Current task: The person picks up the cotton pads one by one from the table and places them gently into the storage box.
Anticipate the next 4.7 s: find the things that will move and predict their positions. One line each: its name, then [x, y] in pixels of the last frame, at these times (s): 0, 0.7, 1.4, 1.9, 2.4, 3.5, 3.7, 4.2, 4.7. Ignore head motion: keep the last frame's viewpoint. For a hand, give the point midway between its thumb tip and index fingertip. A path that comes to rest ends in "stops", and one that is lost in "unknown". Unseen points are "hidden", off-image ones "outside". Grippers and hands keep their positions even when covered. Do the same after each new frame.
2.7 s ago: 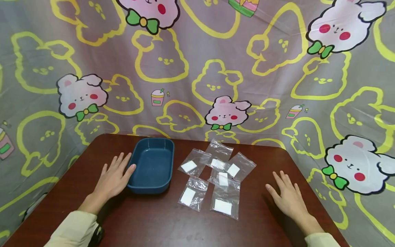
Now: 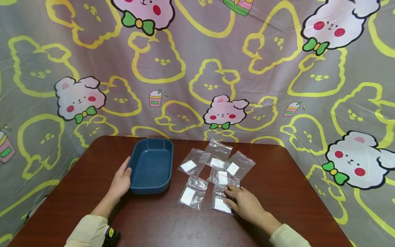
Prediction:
cotton pad in clear zip bag: [222, 199] [222, 198] [222, 198] [223, 201] [215, 187] [169, 165] [159, 163] [147, 163] [145, 165]
right hand: [224, 196] [223, 198] [222, 199] [223, 198] [216, 187] [168, 159] [159, 158] [146, 157] [145, 160]

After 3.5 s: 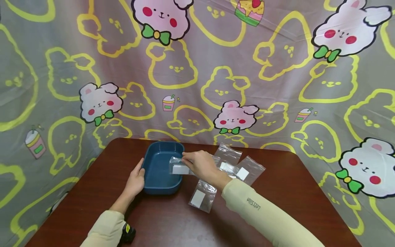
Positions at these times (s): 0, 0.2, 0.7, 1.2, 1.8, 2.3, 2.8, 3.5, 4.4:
cotton pad in clear zip bag: [181, 166] [171, 164] [160, 163] [158, 165] [163, 175] stops
right hand: [180, 161] [172, 159] [160, 158] [158, 161] [159, 161] [167, 170] [187, 183] [204, 196] [205, 198]

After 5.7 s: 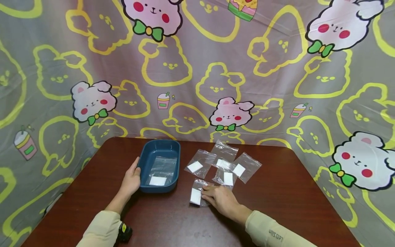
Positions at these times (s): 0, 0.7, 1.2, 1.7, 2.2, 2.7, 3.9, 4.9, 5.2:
cotton pad in clear zip bag: [199, 193] [194, 177] [184, 169] [173, 167] [163, 165] [157, 165] [158, 175] stops
right hand: [201, 195] [196, 179] [185, 172] [174, 169] [165, 169] [159, 169] [164, 172] [204, 180] [218, 179]

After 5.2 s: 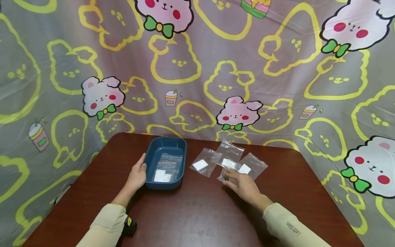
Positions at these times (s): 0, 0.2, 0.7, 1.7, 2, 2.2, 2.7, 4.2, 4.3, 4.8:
cotton pad in clear zip bag: [225, 176] [225, 176] [225, 176] [232, 177] [231, 177] [231, 177] [231, 177] [225, 163] [224, 162] [220, 156]
right hand: [223, 179] [231, 179] [239, 180] [238, 182] [238, 183] [238, 183] [238, 182] [233, 168] [232, 166] [227, 161]

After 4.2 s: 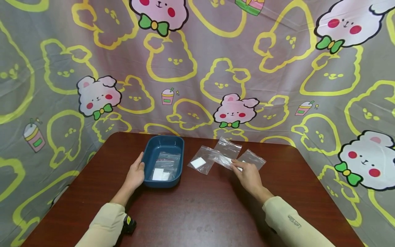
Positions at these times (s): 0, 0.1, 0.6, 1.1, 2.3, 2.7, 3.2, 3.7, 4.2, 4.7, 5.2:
cotton pad in clear zip bag: [222, 160] [221, 159] [218, 154] [211, 149] [184, 149] [169, 153] [165, 154] [165, 165] stops
right hand: [230, 165] [229, 164] [224, 158] [219, 153] [191, 153] [177, 157] [172, 157] [170, 161] [174, 162] [195, 165] [231, 166]

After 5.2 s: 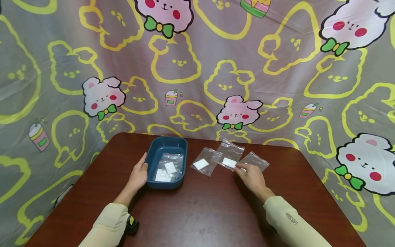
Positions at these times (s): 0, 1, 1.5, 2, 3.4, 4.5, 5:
cotton pad in clear zip bag: [254, 163] [254, 163] [254, 163] [253, 167] [251, 167] [244, 157] [230, 155]
right hand: [234, 168] [254, 171] [253, 171] [253, 171] [251, 173] [244, 161] [233, 159]

